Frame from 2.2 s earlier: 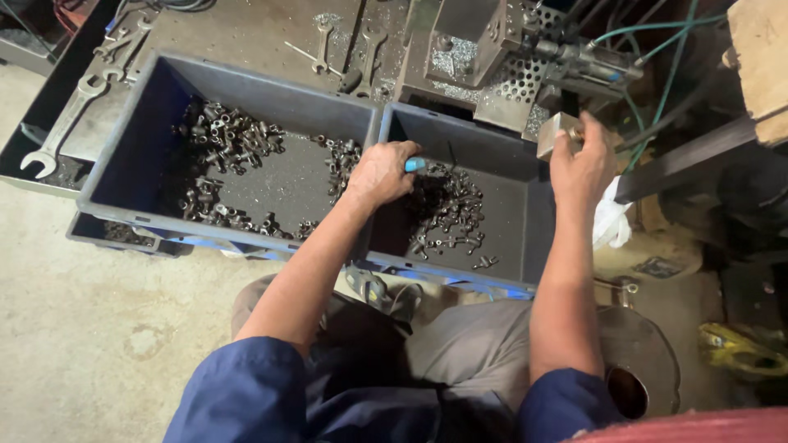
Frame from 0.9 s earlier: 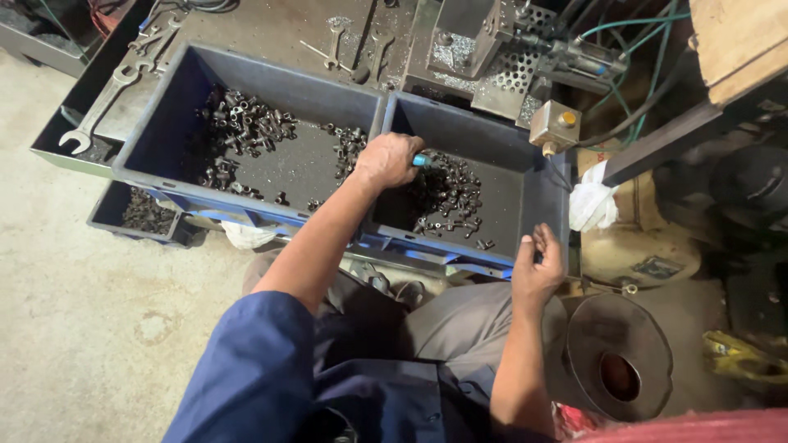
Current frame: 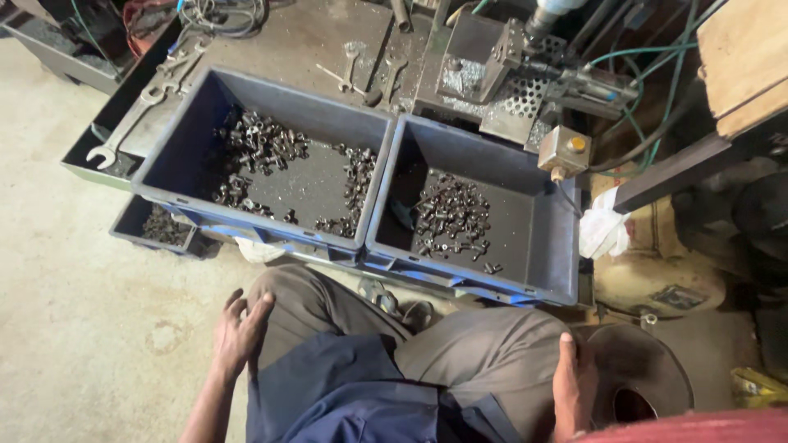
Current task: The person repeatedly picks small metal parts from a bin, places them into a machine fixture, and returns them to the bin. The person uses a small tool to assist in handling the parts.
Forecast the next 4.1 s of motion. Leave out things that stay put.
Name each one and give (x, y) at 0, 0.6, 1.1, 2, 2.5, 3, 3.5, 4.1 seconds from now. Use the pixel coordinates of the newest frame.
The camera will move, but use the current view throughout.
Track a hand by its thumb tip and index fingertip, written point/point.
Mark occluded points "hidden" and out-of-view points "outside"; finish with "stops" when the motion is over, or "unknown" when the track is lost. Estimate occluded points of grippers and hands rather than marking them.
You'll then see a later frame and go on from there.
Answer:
left hand: (266, 303)/(248, 303) (305, 234)/(407, 230) outside outside outside outside (430, 269)/(432, 249) outside/(452, 425)
right hand: (567, 337)/(571, 335) (571, 339)/(570, 334) (569, 342)/(564, 343) (576, 339)/(570, 343) (575, 340)/(569, 344) (536, 413)/(539, 376) (576, 338)/(579, 332) (521, 310)/(548, 294)

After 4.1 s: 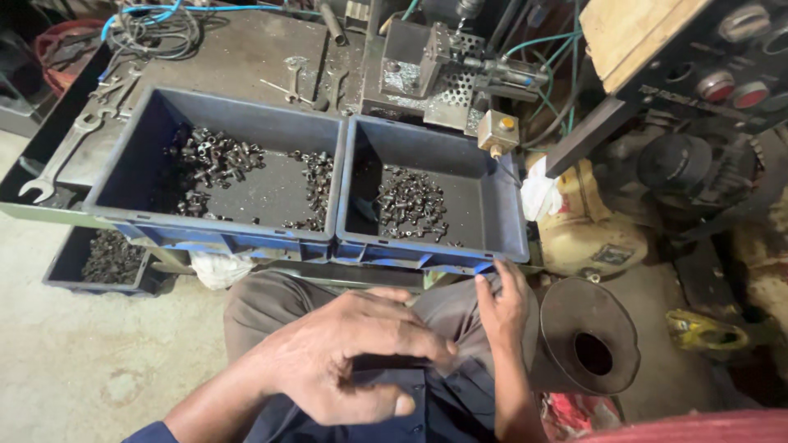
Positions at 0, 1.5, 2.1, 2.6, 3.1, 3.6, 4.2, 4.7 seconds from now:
left hand: (397, 383)/(431, 341) (392, 225)/(388, 203) (392, 220)/(388, 201) (393, 217)/(389, 198) (287, 368)/(277, 335) (288, 380)/(280, 361) (285, 386)/(279, 364) (309, 329)/(304, 309)

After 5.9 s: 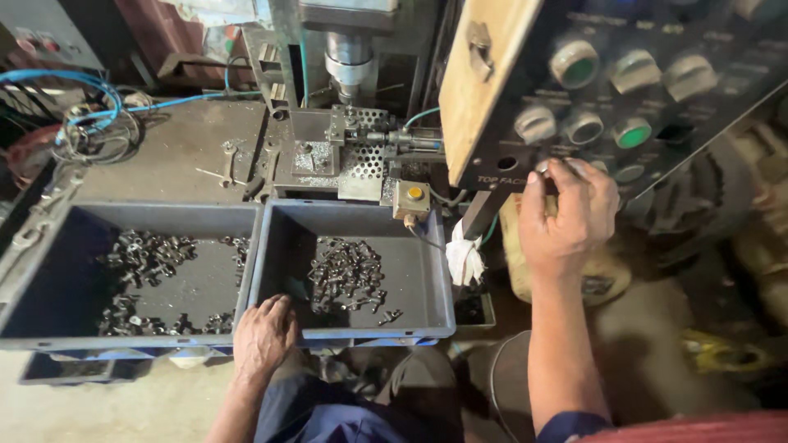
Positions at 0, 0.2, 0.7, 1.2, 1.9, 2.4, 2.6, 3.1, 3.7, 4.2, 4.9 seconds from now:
blue-handled thin file tool: (299, 290) (299, 290) (299, 290) (299, 290) (299, 290) (299, 290) (299, 290) hidden hidden (314, 256) (364, 147)
small metal rocker part: hidden hidden hidden hidden hidden hidden hidden (291, 278) (434, 304) (434, 294) (426, 293)
left hand: (292, 314)/(289, 298) (298, 313)/(292, 295) (197, 296)/(185, 277) (160, 309)/(159, 306) (159, 314)/(156, 311) (151, 307)/(147, 305) (151, 313)/(146, 307) (290, 286)/(282, 280) (314, 289)/(311, 287) (316, 270)/(313, 252) (347, 143)/(345, 142)
right hand: (536, 175)/(551, 165) (545, 173)/(559, 163) (404, 290)/(414, 271) (392, 306)/(399, 294) (382, 311)/(387, 297) (382, 312)/(387, 297) (384, 313)/(389, 298) (350, 297)/(339, 291) (442, 292)/(438, 287) (427, 299)/(435, 281) (418, 298)/(426, 286)

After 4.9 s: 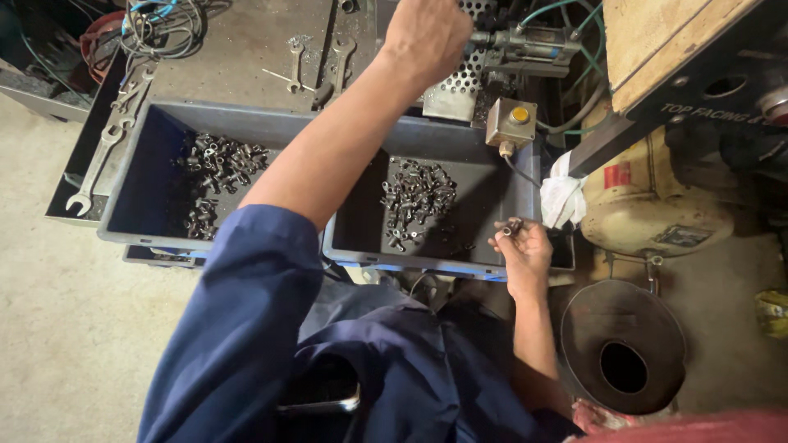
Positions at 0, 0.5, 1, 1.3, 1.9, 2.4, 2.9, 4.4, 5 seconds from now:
blue-handled thin file tool: (468, 47) (366, 214) (380, 226) (379, 226) (281, 200) (193, 158) (200, 170) (198, 156) (229, 184)
small metal rocker part: (510, 228) (490, 217) (467, 58) (470, 38) hidden hidden hidden hidden hidden
small metal rocker part: hidden hidden hidden hidden hidden hidden hidden (444, 210) (388, 185)
left hand: (443, 41)/(440, 40) (366, 219)/(370, 205) (374, 253)/(374, 218) (375, 253)/(374, 217) (308, 188)/(304, 178) (200, 174)/(207, 169) (212, 192)/(210, 196) (227, 171)/(219, 169) (259, 198)/(253, 195)
right hand: (499, 232)/(510, 220) (501, 213)/(502, 210) (476, 48)/(477, 49) (471, 32)/(475, 31) (509, 128)/(526, 106) (486, 219)/(504, 194) (426, 197)/(425, 176) (457, 203)/(453, 201) (393, 210)/(388, 196)

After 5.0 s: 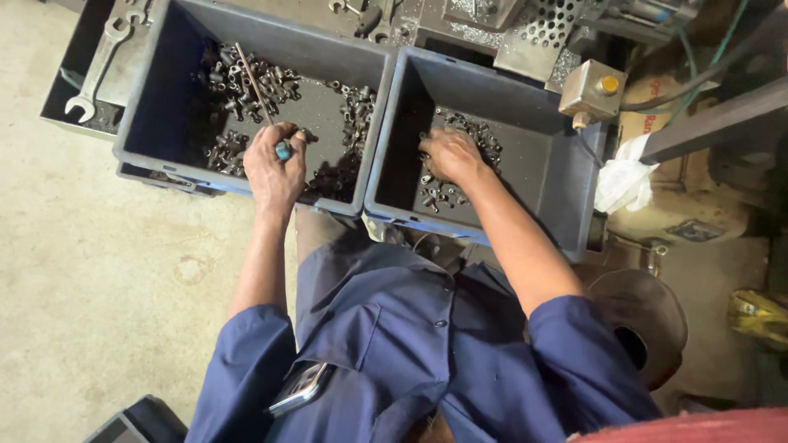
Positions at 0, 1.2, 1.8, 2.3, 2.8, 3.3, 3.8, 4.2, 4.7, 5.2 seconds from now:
blue-handled thin file tool: (265, 113) (483, 149) outside (507, 30) (475, 186) (442, 162) (440, 156) (417, 180) (425, 175) (425, 171)
small metal rocker part: (307, 135) (480, 193) (510, 198) (496, 191) (508, 189) (482, 186) (470, 184) (549, 41) outside hidden
left hand: (297, 134)/(290, 129) (474, 190)/(482, 170) outside (504, 43)/(510, 33) (490, 197)/(492, 191) (471, 173)/(467, 175) (467, 168)/(465, 170) (409, 205)/(416, 185) (415, 212)/(419, 186) (414, 210)/(419, 185)
right hand: (427, 165)/(422, 149) (487, 193)/(479, 179) (503, 200)/(507, 193) (491, 191)/(488, 187) (540, 148)/(535, 143) (481, 204)/(498, 180) (475, 190)/(481, 172) (561, 39)/(558, 34) outside (567, 68)/(595, 37)

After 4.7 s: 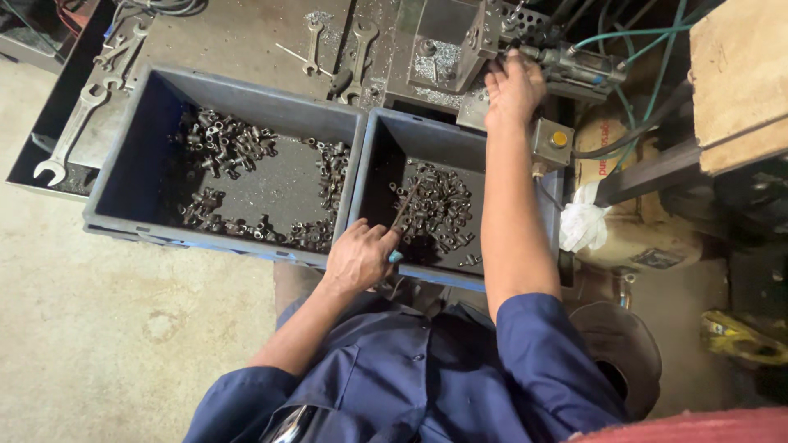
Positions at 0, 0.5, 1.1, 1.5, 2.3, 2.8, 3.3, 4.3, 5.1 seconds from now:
blue-handled thin file tool: (399, 224) (399, 220) (333, 196) (273, 170) (266, 176) (404, 184) (400, 198) (393, 190) (460, 75)
small metal rocker part: hidden hidden hidden hidden hidden (421, 234) (548, 232) (550, 217) (544, 234)
left hand: (391, 260)/(394, 235) (390, 258)/(394, 234) (351, 200)/(349, 186) (266, 188)/(264, 190) (271, 205)/(269, 197) (416, 220)/(404, 210) (409, 230)/(400, 224) (385, 221)/(394, 189) (448, 81)/(448, 69)
right hand: (513, 43)/(517, 45) (522, 124)/(542, 97) (538, 168)/(565, 130) (474, 247)/(483, 226) (479, 251)/(489, 235) (412, 240)/(422, 210) (539, 235)/(550, 224) (542, 226)/(555, 216) (547, 238)/(553, 234)

